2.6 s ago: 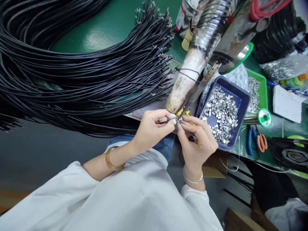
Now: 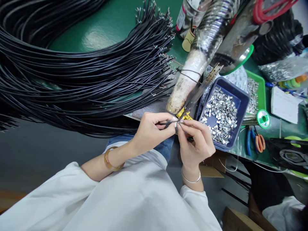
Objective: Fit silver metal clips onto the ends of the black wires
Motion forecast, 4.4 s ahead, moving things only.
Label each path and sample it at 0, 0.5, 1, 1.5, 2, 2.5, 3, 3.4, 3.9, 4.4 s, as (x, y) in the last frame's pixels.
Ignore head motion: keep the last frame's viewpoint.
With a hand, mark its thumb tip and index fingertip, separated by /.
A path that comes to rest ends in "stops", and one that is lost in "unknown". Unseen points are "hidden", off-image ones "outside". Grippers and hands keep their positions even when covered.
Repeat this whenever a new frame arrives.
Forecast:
black wire: (164, 123) (161, 128) (158, 132) (160, 125) (162, 124) (162, 126) (150, 136) hidden hidden hidden
black wire: hidden hidden hidden hidden hidden hidden hidden (134, 91) (144, 162) (157, 128)
silver metal clip: (179, 122) (181, 125) (175, 132) (179, 125) (179, 122) (177, 123) (172, 140) hidden hidden hidden
silver metal clip: hidden hidden hidden hidden hidden hidden hidden hidden (225, 123) (178, 126)
thin solder wire: (236, 169) (234, 170) (230, 174) (232, 172) (235, 170) (237, 168) (235, 173) (235, 175) (233, 178) (233, 184)
left hand: (175, 126)/(177, 126) (174, 129)/(173, 131) (174, 134)/(173, 136) (176, 127)/(173, 130) (175, 124)/(173, 127) (175, 126)/(173, 129) (162, 135)/(163, 135) (144, 88)/(145, 89) (159, 181)/(164, 178) (176, 131)/(172, 133)
right hand: (179, 126)/(179, 126) (187, 130)/(187, 129) (178, 134)/(178, 134) (180, 132)/(182, 132) (179, 127)/(181, 128) (177, 131)/(179, 133) unknown

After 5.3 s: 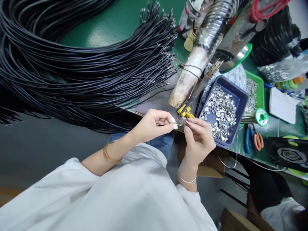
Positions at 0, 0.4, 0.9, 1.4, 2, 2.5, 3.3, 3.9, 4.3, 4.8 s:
black wire: (163, 124) (163, 124) (163, 119) (165, 116) (165, 117) (165, 116) (165, 117) (163, 122) (163, 119) (165, 116)
silver metal clip: (180, 124) (179, 123) (180, 118) (180, 116) (180, 116) (181, 117) (181, 116) (179, 121) (179, 118) (181, 114)
thin solder wire: (235, 167) (235, 165) (234, 164) (234, 163) (234, 162) (234, 161) (235, 160) (233, 162) (233, 161) (234, 159)
left hand: (179, 131)/(174, 130) (178, 127)/(174, 128) (177, 121)/(176, 122) (177, 119)/(177, 120) (177, 119)/(176, 122) (178, 118)/(177, 121) (179, 120)/(177, 121) (177, 125)/(177, 126) (177, 120)/(176, 123) (177, 117)/(176, 121)
right hand: (183, 127)/(185, 123) (186, 125)/(186, 123) (184, 127)/(184, 127) (180, 123)/(182, 124) (179, 124)/(182, 125) (180, 122)/(181, 121) (179, 122)/(181, 122) (179, 124)/(180, 125) (178, 124)/(180, 123) (180, 121)/(180, 119)

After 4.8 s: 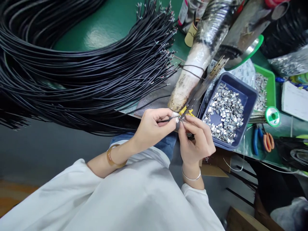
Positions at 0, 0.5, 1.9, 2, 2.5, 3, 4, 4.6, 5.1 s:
black wire: (164, 121) (164, 125) (163, 124) (163, 124) (164, 128) (161, 126) (165, 121) (163, 122) hidden
silver metal clip: (181, 118) (181, 122) (181, 120) (182, 121) (183, 126) (183, 127) (181, 120) (180, 122) hidden
thin solder wire: (242, 169) (241, 170) (240, 166) (240, 166) (240, 169) (237, 172) (239, 167) (238, 165) (230, 133)
left hand: (178, 121)/(177, 125) (177, 126)/(178, 128) (177, 123)/(175, 125) (176, 123)/(174, 125) (175, 128)/(174, 131) (180, 130)/(176, 130) (177, 121)/(176, 126) (176, 122)/(175, 127) unknown
right hand: (181, 124)/(181, 123) (182, 126)/(183, 127) (182, 124)/(183, 128) (181, 125)/(183, 128) (185, 130)/(187, 127) (195, 133)/(197, 131) (180, 124)/(182, 125) (180, 128)/(181, 130) (237, 147)/(260, 147)

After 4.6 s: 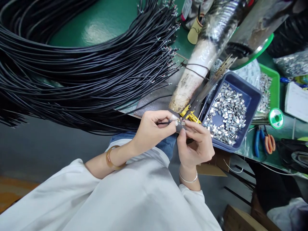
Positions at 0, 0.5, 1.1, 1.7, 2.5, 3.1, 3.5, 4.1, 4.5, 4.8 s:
black wire: hidden hidden (157, 114) (157, 129) (166, 129) (163, 126) (163, 124) (164, 121) stops
silver metal clip: hidden hidden hidden (195, 133) (182, 126) (181, 129) (183, 124) (182, 122) stops
thin solder wire: (242, 171) (235, 136) (241, 179) (237, 189) (248, 186) (246, 187) (245, 182) (245, 177) stops
right hand: (181, 129)/(183, 132) (242, 152)/(268, 154) (216, 115)/(216, 118) (205, 133)/(210, 139) (184, 130)/(183, 129) (193, 136)/(194, 134) (186, 133)/(187, 134) (183, 130)/(184, 134) stops

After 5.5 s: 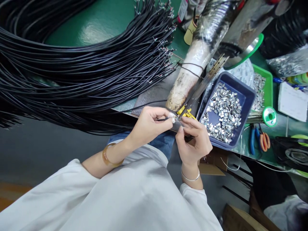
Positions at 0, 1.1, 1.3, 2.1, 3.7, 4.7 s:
black wire: (161, 119) (162, 123) (160, 127) (162, 129) (161, 143) hidden
black wire: (146, 104) (146, 104) (146, 104) (146, 104) (146, 104) (152, 133)
silver metal clip: (179, 119) (180, 123) (180, 125) (177, 122) (170, 146) hidden
thin solder wire: (239, 168) (238, 171) (237, 173) (234, 171) (227, 131) (217, 93)
left hand: (176, 122)/(176, 124) (175, 126)/(176, 128) (172, 127)/(174, 132) (171, 125)/(174, 127) (166, 144)/(167, 148) (171, 150)/(174, 149)
right hand: (179, 128)/(181, 130) (184, 125)/(185, 126) (184, 124)/(186, 126) (178, 127)/(178, 126) (242, 152)/(274, 156) (237, 117)/(239, 121)

